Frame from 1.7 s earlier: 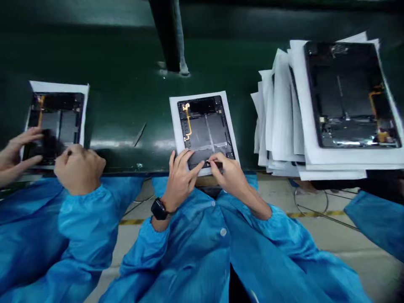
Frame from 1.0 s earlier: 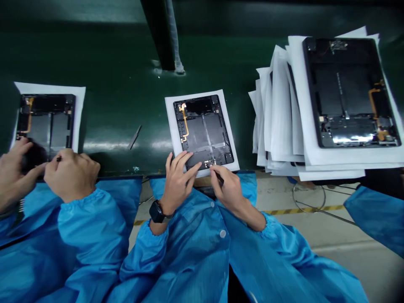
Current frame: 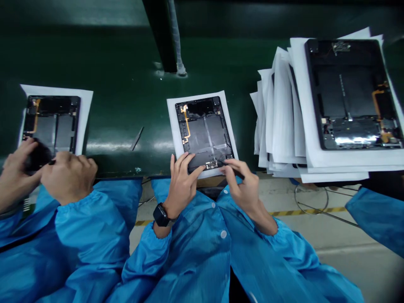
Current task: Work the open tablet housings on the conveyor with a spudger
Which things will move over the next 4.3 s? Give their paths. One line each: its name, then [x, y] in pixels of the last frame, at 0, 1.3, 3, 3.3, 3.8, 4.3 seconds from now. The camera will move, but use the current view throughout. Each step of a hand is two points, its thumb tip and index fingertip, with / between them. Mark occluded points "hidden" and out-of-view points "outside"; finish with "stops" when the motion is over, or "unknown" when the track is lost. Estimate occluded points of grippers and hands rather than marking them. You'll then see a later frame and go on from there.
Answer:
black spudger: [235, 170] [249, 170] [239, 162] [238, 160] stops
left hand: [194, 175]/[204, 168] [223, 150]/[222, 155] [230, 147]/[231, 137] [229, 152]/[232, 152] [225, 151]/[228, 156] [227, 152]/[228, 156]
right hand: [226, 168]/[224, 161] [241, 165]/[237, 164] [230, 160]/[227, 163] [230, 159]/[228, 162] stops

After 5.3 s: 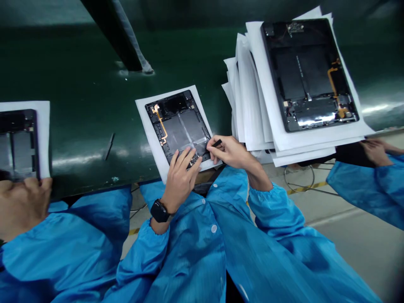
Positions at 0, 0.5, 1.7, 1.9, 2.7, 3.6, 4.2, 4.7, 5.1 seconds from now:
black spudger: [215, 145] [217, 142] [223, 141] [224, 143] [225, 145] [229, 148] [234, 148] [242, 159] [243, 168]
left hand: [197, 169]/[204, 158] [198, 168]/[204, 157] [199, 165]/[206, 151] [199, 165]/[206, 151] [201, 162]/[207, 148] [200, 160]/[211, 148] [204, 160]/[213, 146] [176, 172]/[177, 166] [164, 185]/[174, 183]
right hand: [206, 148]/[209, 150] [207, 146]/[210, 148] [211, 141]/[216, 143] [213, 142]/[215, 144] [216, 141]/[217, 145] [223, 143]/[220, 147] [229, 144]/[221, 146] [233, 154]/[229, 155] [232, 162]/[228, 165]

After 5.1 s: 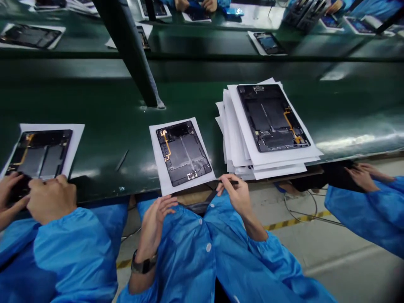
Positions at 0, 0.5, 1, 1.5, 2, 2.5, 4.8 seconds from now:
black spudger: [231, 183] [217, 168] [206, 164] [205, 165] [204, 165] [205, 164] hidden
left hand: [163, 197]/[171, 197] [172, 186]/[172, 190] [178, 193]/[177, 188] [192, 186]/[194, 177] [191, 186]/[194, 177] [191, 185]/[195, 177] [200, 158]/[196, 161]
right hand: [221, 177]/[219, 181] [208, 166]/[208, 168] [198, 164]/[200, 171] [198, 164]/[199, 172] [197, 165]/[199, 173] [198, 164]/[200, 172] [253, 197]/[235, 198]

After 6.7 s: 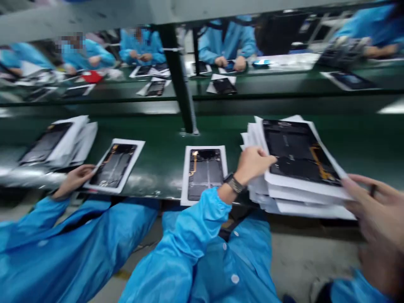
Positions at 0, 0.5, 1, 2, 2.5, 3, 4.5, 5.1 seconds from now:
black tablet housing with white sheet: [299, 152] [232, 155] [196, 164] [188, 193] [197, 208] [194, 172] [205, 173] [204, 173]

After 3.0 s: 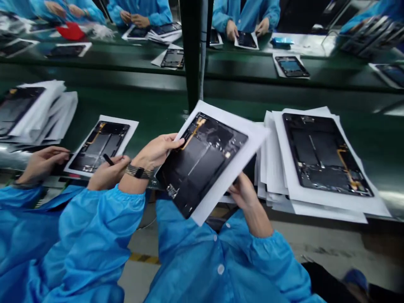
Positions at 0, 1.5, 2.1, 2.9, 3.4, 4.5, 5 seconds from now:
black spudger: hidden [241, 184] [241, 189] [203, 188] [199, 188] [195, 187] [195, 186]
black tablet housing with white sheet: [202, 164] [211, 164] stops
left hand: [190, 142]/[188, 142] [192, 166]/[190, 156] [193, 183]/[194, 184] [191, 190]/[191, 188] [190, 190]/[190, 187] [188, 193]/[190, 193] [187, 191]/[189, 192]
right hand: [237, 162]/[231, 176] [231, 181]/[233, 181] [232, 184]/[232, 188] [198, 189]/[193, 187] [195, 190]/[194, 193] stops

